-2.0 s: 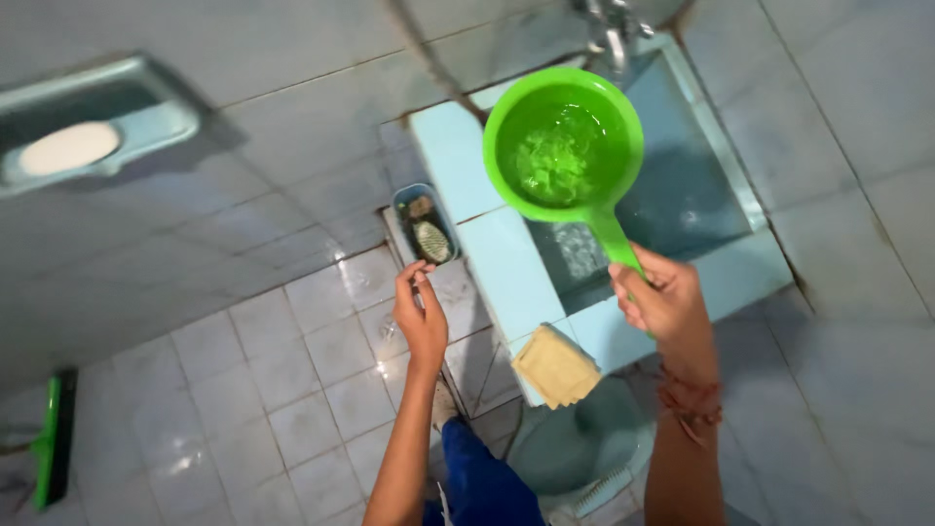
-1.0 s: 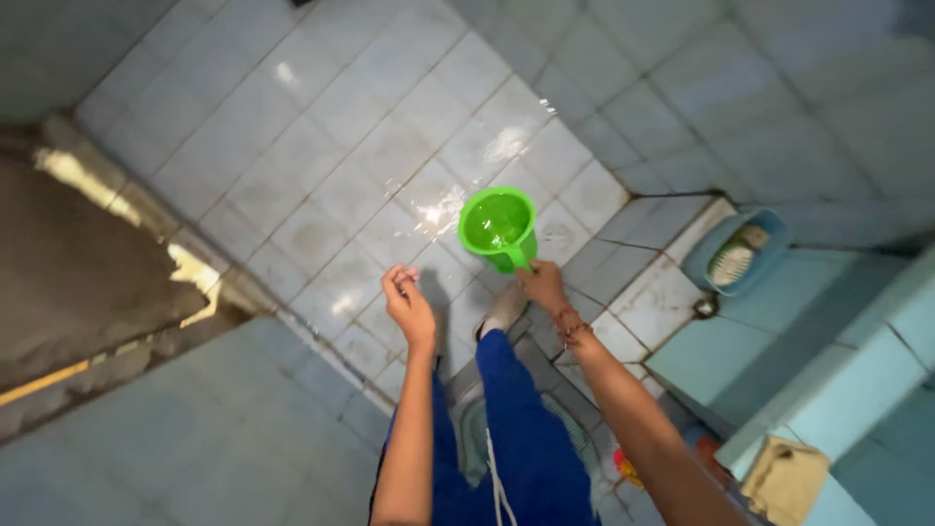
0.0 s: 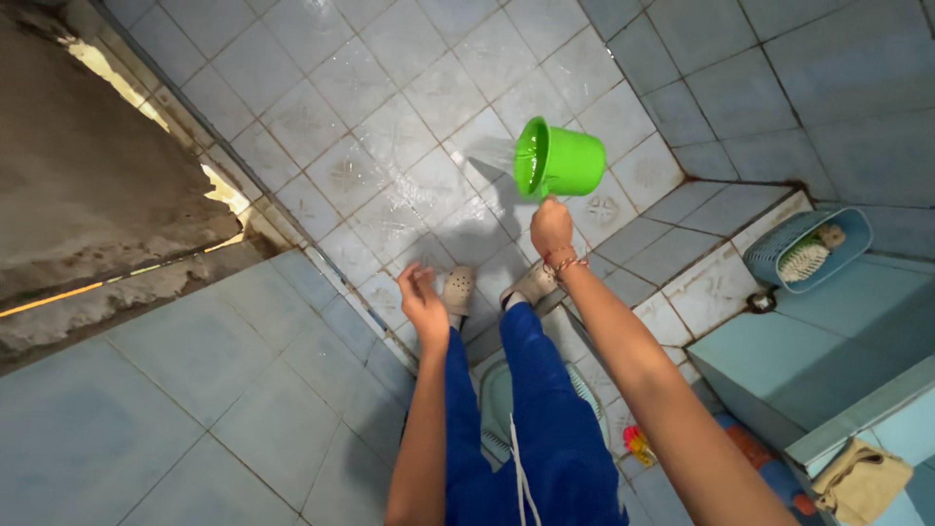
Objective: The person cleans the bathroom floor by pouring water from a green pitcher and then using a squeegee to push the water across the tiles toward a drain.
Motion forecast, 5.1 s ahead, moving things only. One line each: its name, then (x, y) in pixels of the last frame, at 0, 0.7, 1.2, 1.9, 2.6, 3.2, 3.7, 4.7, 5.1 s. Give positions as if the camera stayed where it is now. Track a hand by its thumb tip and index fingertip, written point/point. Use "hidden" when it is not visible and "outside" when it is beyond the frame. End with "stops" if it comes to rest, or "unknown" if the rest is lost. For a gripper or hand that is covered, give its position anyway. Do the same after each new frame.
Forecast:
green plastic water pitcher with handle: (558, 161) (596, 69) (794, 117) outside outside outside outside hidden hidden
left hand: (420, 276)/(417, 265) (425, 242)/(426, 233) (520, 184)/(525, 167) outside outside outside (897, 178)/(906, 166) outside outside
right hand: (540, 209)/(543, 208) (579, 198)/(587, 156) (719, 230)/(738, 209) outside outside outside outside outside outside

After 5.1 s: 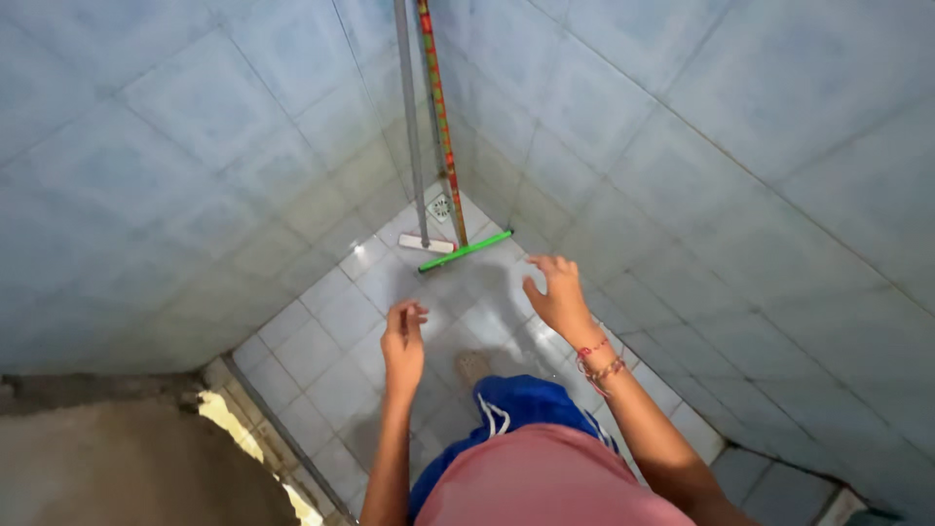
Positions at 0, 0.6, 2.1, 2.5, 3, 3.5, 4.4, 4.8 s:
green squeegee with red patterned handle: (449, 164) (449, 164) (440, 87) (472, 134) (533, 277) (575, 433) (572, 410) (587, 442)
left hand: (412, 310)/(417, 304) (414, 146)/(417, 140) (451, 74)/(445, 72) (472, 115)/(468, 107) (528, 246)/(526, 237) (539, 400)/(530, 392) (541, 382)/(534, 376) (536, 414)/(527, 410)
right hand: (528, 281)/(530, 260) (471, 194)/(476, 181) (419, 168)/(431, 163) (445, 179)/(486, 167) (509, 281)/(526, 287) (546, 421)/(559, 419) (541, 391)/(552, 389) (553, 424)/(565, 421)

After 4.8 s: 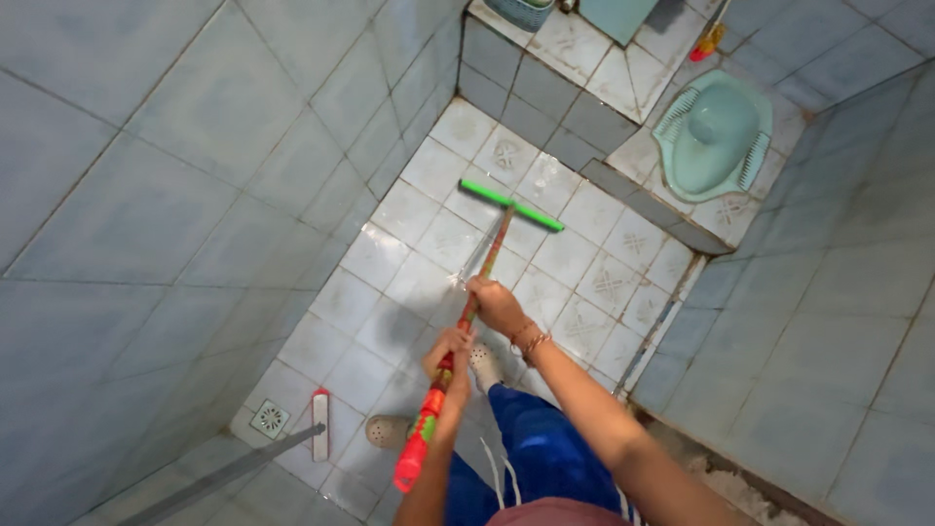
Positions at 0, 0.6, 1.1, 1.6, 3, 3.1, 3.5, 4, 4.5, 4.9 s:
green squeegee with red patterned handle: (484, 276) (514, 245) (482, 259) (514, 209) (482, 154) (487, 145) (495, 137) (454, 138) (457, 128) (469, 124)
left hand: (467, 341)/(465, 352) (506, 291)/(508, 297) (466, 291)/(465, 308) (505, 251)/(503, 262) (462, 187)/(458, 199) (467, 177)/(464, 187) (478, 163)/(475, 170) (434, 137)/(431, 152) (442, 144)/(436, 157) (451, 143)/(449, 154)
right hand: (475, 302)/(470, 292) (501, 266)/(499, 256) (465, 294)/(468, 285) (501, 233)/(498, 226) (472, 189)/(471, 185) (478, 178)/(478, 175) (489, 171)/(485, 162) (445, 172)/(444, 165) (451, 171)/(447, 160) (467, 158)/(461, 148)

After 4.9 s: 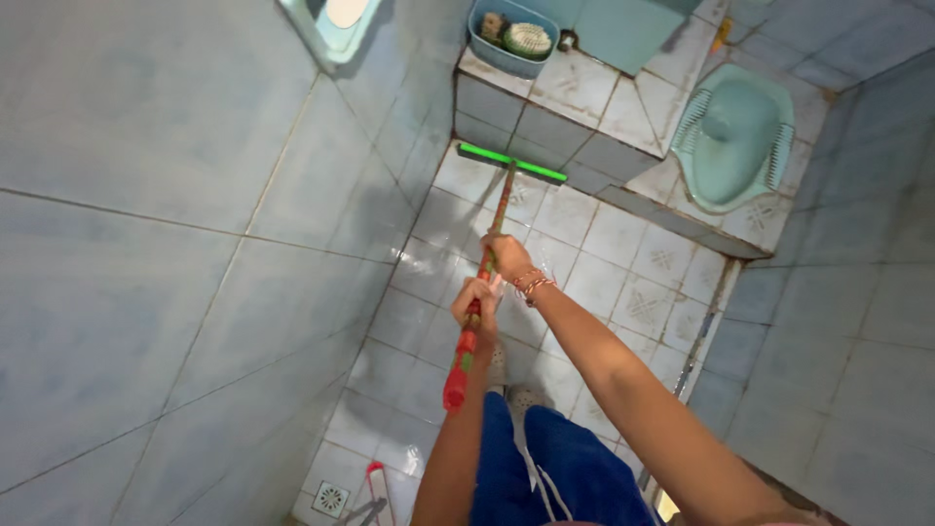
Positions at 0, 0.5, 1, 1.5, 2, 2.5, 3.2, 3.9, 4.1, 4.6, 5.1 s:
green squeegee with red patterned handle: (494, 237) (460, 262) (464, 274) (503, 239) (483, 252) (483, 283) (548, 262) (515, 302) (531, 297) (583, 285) (586, 304)
left hand: (488, 287)/(487, 299) (447, 289)/(444, 311) (451, 323)/(452, 337) (494, 298)/(488, 306) (472, 292)/(472, 305) (484, 316)/(463, 340) (545, 326)/(541, 331) (516, 338)/(503, 359) (529, 351)/(516, 368) (566, 340)/(568, 340) (577, 352)/(576, 357)
right hand: (491, 255)/(483, 246) (458, 278)/(454, 272) (456, 302)/(456, 300) (499, 261)/(491, 252) (478, 276)/(476, 266) (471, 313)/(470, 304) (540, 283)/(532, 271) (492, 321)/(494, 314) (503, 318)/(505, 314) (565, 303)/(565, 298) (551, 316)/(561, 310)

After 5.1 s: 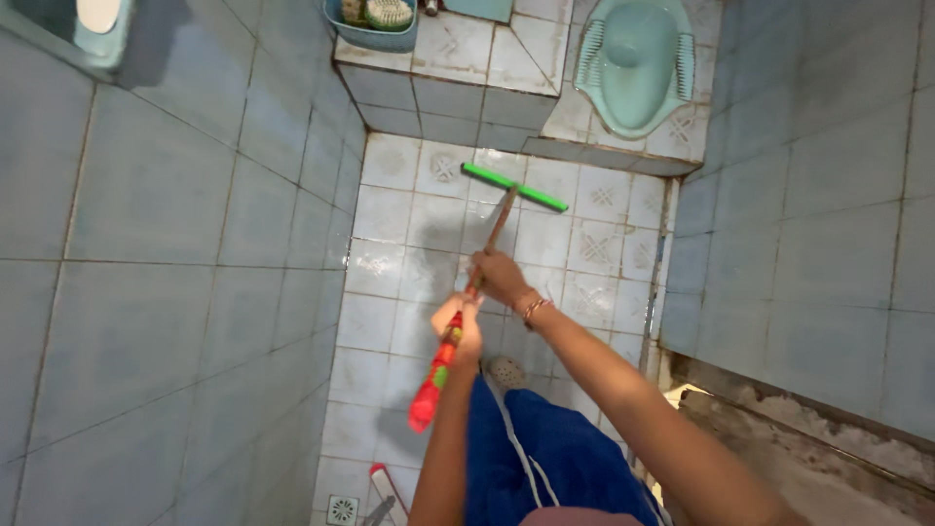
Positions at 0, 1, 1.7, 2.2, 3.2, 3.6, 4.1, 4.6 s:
green squeegee with red patterned handle: (486, 253) (576, 265) (586, 298) (591, 329) (595, 325) (577, 365) (609, 337) (558, 367)
left hand: (472, 298)/(474, 303) (562, 330)/(568, 336) (569, 349)/(566, 360) (589, 395)/(584, 408) (575, 370)/(566, 383) (571, 410)/(557, 426) (595, 400)/(589, 413) (529, 426)/(531, 432)
right hand: (468, 274)/(477, 267) (554, 282)/(554, 277) (558, 315)/(561, 305) (564, 346)/(565, 339) (565, 332)/(569, 331) (541, 378)/(544, 369) (584, 344)/(584, 338) (538, 375)/(535, 372)

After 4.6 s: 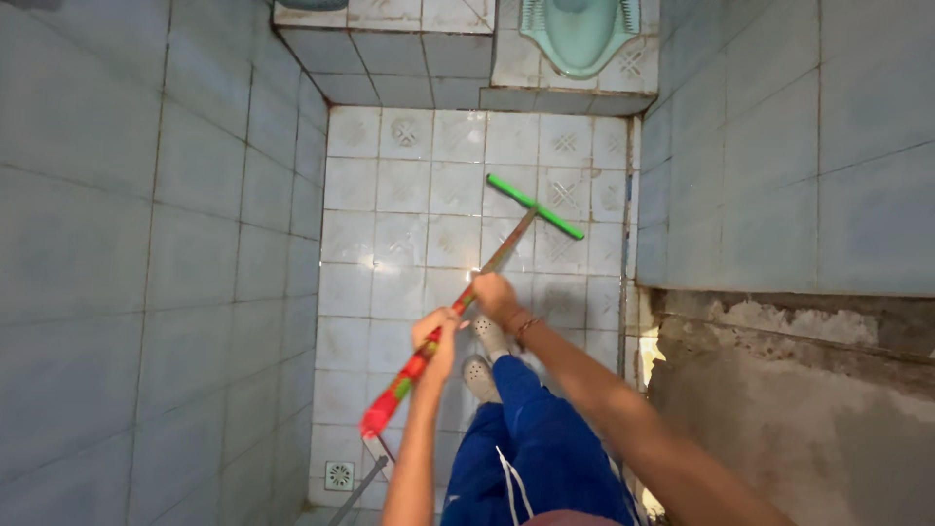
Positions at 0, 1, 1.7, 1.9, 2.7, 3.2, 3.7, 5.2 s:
green squeegee with red patterned handle: (488, 270) (486, 259) (414, 310) (405, 328) (427, 269) (392, 303) (373, 359) (341, 371)
left hand: (453, 319)/(456, 325) (474, 330)/(476, 339) (386, 348)/(396, 370) (368, 366)/(374, 394) (437, 331)/(432, 345) (374, 362)/(380, 375) (338, 405)/(340, 433) (311, 416)/(327, 436)
right hand: (478, 288)/(475, 285) (483, 278)/(481, 274) (406, 335)/(415, 326) (399, 353)/(403, 344) (436, 285)/(426, 272) (404, 312)/(405, 309) (381, 375)/(385, 368) (351, 392)/(352, 382)

